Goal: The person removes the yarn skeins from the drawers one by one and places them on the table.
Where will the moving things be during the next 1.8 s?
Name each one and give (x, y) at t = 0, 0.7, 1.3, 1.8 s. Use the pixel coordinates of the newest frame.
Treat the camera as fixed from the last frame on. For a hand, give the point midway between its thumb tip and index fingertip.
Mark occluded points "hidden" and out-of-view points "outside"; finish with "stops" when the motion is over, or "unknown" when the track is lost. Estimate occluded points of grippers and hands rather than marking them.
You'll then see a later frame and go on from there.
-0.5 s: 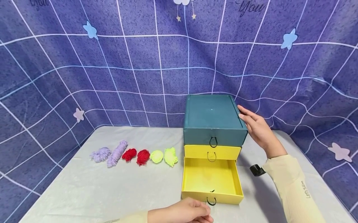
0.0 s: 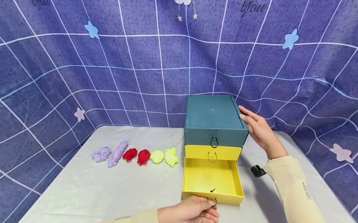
yellow drawer with black loop handle: (213, 185) (212, 173) (211, 167) (211, 164)
left hand: (213, 206) (211, 188) (210, 176) (209, 171)

